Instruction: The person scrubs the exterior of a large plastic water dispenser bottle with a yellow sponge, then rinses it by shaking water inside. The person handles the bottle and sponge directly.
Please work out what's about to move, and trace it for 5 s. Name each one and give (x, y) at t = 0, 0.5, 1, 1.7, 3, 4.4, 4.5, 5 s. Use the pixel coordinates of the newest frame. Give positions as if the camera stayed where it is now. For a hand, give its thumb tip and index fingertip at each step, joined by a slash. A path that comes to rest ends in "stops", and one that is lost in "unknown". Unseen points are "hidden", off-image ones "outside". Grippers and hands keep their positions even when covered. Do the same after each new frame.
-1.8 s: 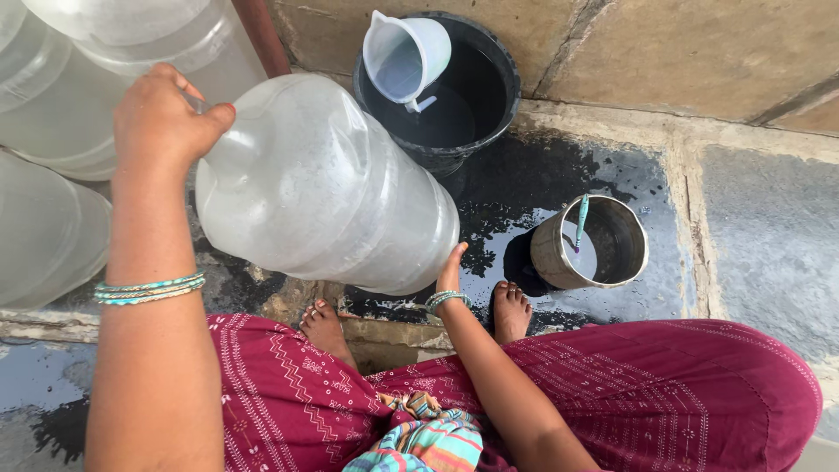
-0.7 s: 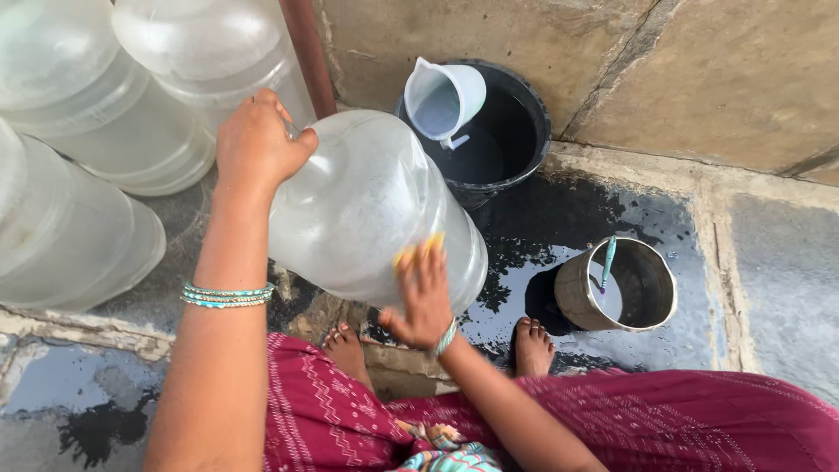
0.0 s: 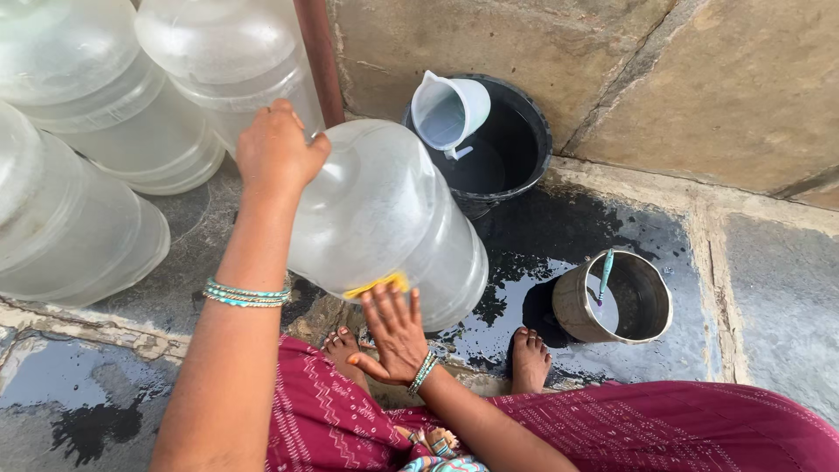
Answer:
large clear plastic water bottle: (383, 226) (385, 230) (378, 237) (382, 237) (410, 258) (440, 267) (438, 264) (422, 276)
yellow sponge: (376, 285) (424, 244) (419, 248) (462, 238) (413, 224) (367, 224) (369, 235) (515, 252)
left hand: (323, 142)/(293, 126) (329, 145)/(306, 129) (322, 155)/(299, 140) (338, 143)/(318, 131) (389, 161)/(376, 153) (498, 198)/(472, 187) (497, 210)/(472, 189) (493, 225)/(486, 186)
right hand: (352, 352)/(376, 289) (401, 315)/(428, 245) (402, 309)/(417, 239) (457, 288)/(465, 245) (374, 322)/(390, 241) (326, 285)/(345, 224) (353, 304)/(355, 243) (491, 289)/(501, 250)

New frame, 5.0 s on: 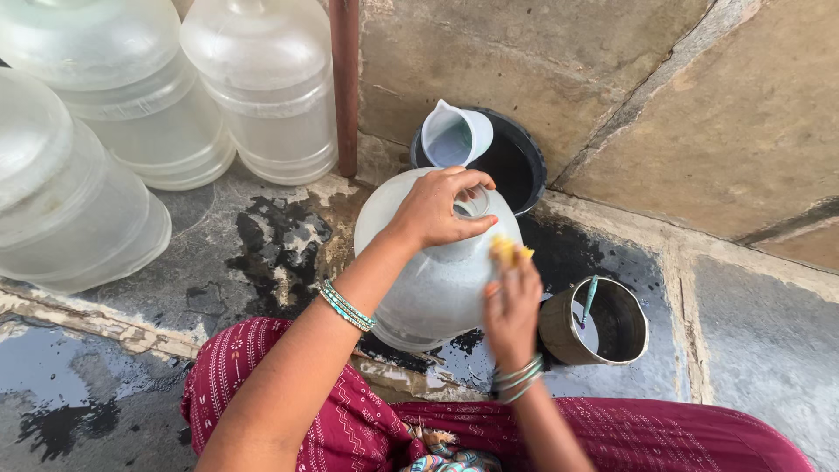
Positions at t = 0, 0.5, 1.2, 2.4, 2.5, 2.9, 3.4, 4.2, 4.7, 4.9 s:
large clear plastic water bottle: (430, 262) (412, 262) (377, 247) (381, 252) (379, 249) (375, 244) (376, 238) (371, 240) stops
yellow sponge: (509, 249) (492, 223) (442, 222) (490, 243) (485, 259) (471, 233) (458, 295) (472, 260) (481, 234) (458, 293)
left hand: (494, 220)/(489, 188) (417, 169)/(412, 145) (322, 134)/(310, 138) (453, 234)/(441, 210) (449, 228)/(437, 207) (440, 228)/(429, 208) stops
right hand: (487, 279)/(496, 247) (507, 238)/(492, 218) (449, 239)/(448, 221) (468, 260)/(493, 245) (466, 279)/(485, 265) (495, 241)/(470, 234) (477, 283)/(440, 284) (487, 265)/(444, 275) (489, 244)/(482, 236) (437, 338)/(447, 300)

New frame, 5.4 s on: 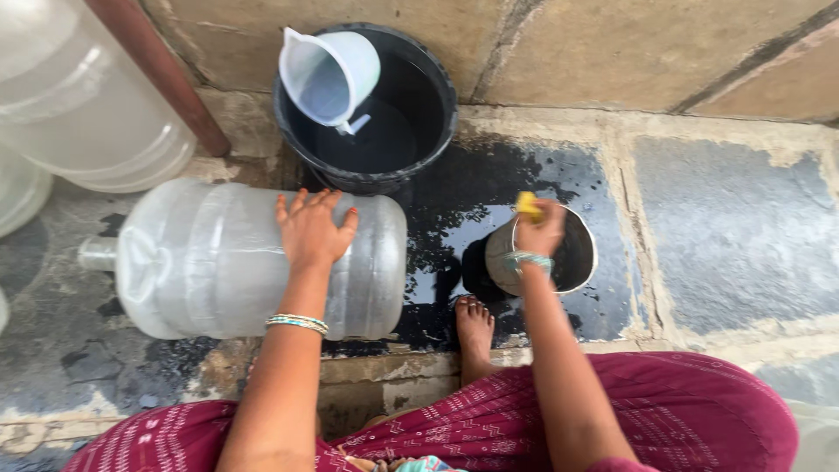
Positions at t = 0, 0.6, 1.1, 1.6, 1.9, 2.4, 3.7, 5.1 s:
large clear plastic water bottle: (260, 261) (260, 255) (263, 258) (266, 260) (268, 258) (276, 262) (302, 299) (328, 273)
yellow sponge: (528, 206) (546, 239) (534, 204) (372, 283) (367, 217) (332, 247) (404, 216) hidden
left hand: (352, 211)/(336, 193) (348, 208)/(334, 191) (349, 206)/(336, 189) (335, 206)/(336, 193) (335, 202)/(342, 195) (241, 200)/(227, 180) (213, 274)/(184, 255) (182, 283)/(185, 284)
right hand: (525, 209)/(537, 203) (539, 233)/(547, 236) (532, 195)/(531, 197) (389, 308)/(372, 297) (375, 255)/(371, 230) (310, 306)/(323, 250) (379, 226)/(400, 231) (422, 250)/(454, 259)

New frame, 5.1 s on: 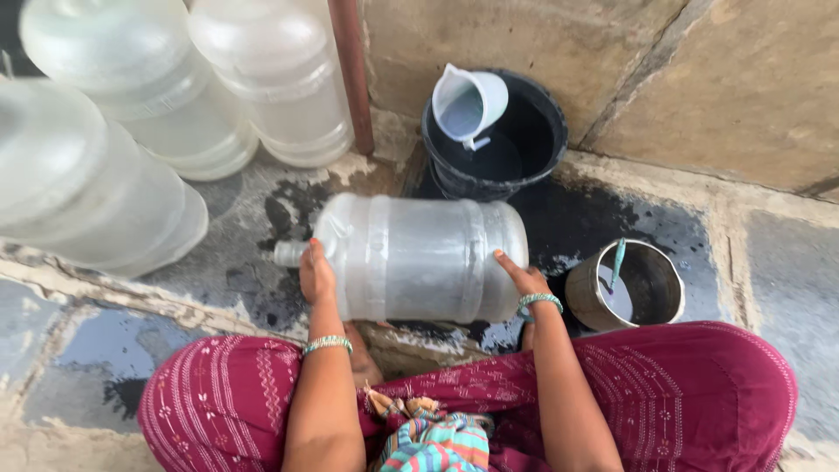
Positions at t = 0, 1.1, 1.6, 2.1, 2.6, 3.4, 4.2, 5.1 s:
large clear plastic water bottle: (417, 260) (427, 277) (426, 277) (421, 277) (427, 273) (438, 281) (427, 277) (435, 281)
yellow sponge: hidden (481, 243) (490, 265) (456, 277) (546, 267) (444, 254) (549, 269) (372, 244)
left hand: (313, 240)/(310, 246) (357, 240)/(323, 242) (360, 236)/(327, 240) (353, 236)/(324, 238) (332, 258)/(320, 271) (367, 245)/(335, 234) (345, 237)/(324, 234) (355, 246)/(327, 244)
right hand: (500, 255)/(525, 274) (426, 274)/(467, 251) (437, 293)/(479, 254) (423, 328)/(449, 285) (502, 277)/(551, 267) (407, 296)/(434, 258) (512, 277)/(554, 266) (364, 282)/(365, 251)

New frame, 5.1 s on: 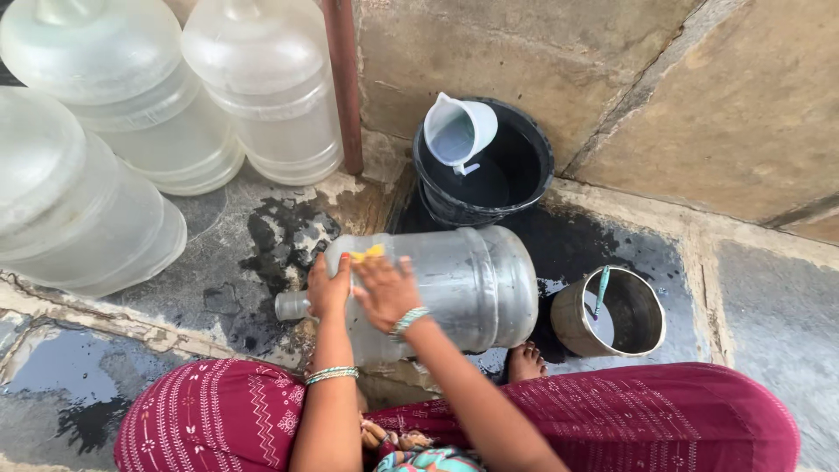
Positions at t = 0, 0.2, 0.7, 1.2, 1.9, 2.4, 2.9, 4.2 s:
large clear plastic water bottle: (426, 294) (421, 292) (422, 291) (425, 292) (426, 290) (425, 292) (423, 325) (561, 177)
yellow sponge: (367, 256) (488, 251) (485, 262) (397, 264) (387, 229) (500, 259) hidden outside
left hand: (348, 256)/(319, 254) (346, 252)/(321, 248) (350, 248)/(329, 242) (350, 251)/(330, 243) (346, 248)/(334, 241) (346, 249)/(333, 244) (277, 295)/(232, 330) (312, 126)/(326, 159)
right hand: (358, 294)/(360, 262) (454, 271)/(479, 243) (451, 289)/(477, 262) (376, 311)/(389, 275) (375, 235)/(377, 228) (475, 291)/(495, 262) (532, 253)/(533, 277) (777, 175)/(751, 186)

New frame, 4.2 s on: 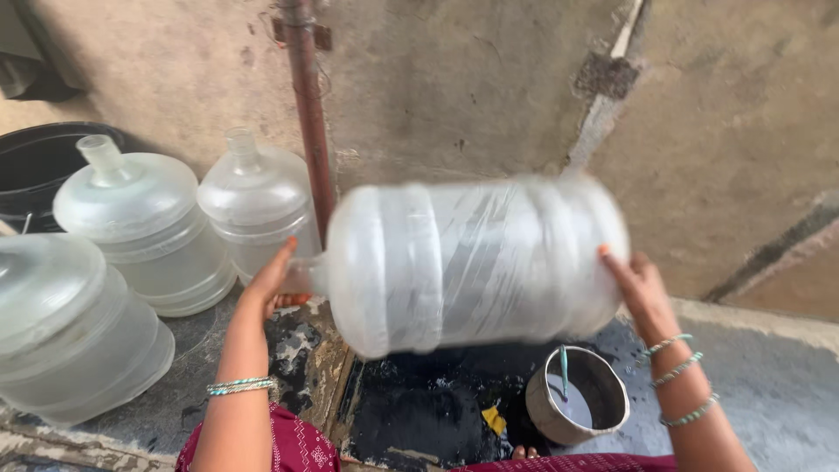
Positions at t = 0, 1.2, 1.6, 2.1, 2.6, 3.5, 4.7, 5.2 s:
large clear plastic water bottle: (472, 265) (457, 295) (447, 289) (474, 243) (437, 341) (452, 343) (442, 349) (480, 242)
left hand: (291, 242)/(302, 267) (289, 251)/(300, 279) (288, 273)/(280, 275) (265, 248)/(267, 254) (311, 281)/(297, 303) (308, 273)/(308, 307) (301, 269)/(285, 289) (273, 239)/(276, 232)
right hand: (604, 251)/(607, 261) (601, 278)/(575, 285) (565, 281)/(566, 281) (650, 281)/(626, 249) (542, 302)/(546, 323) (578, 307)/(567, 319) (551, 307)/(555, 326) (673, 304)/(643, 265)

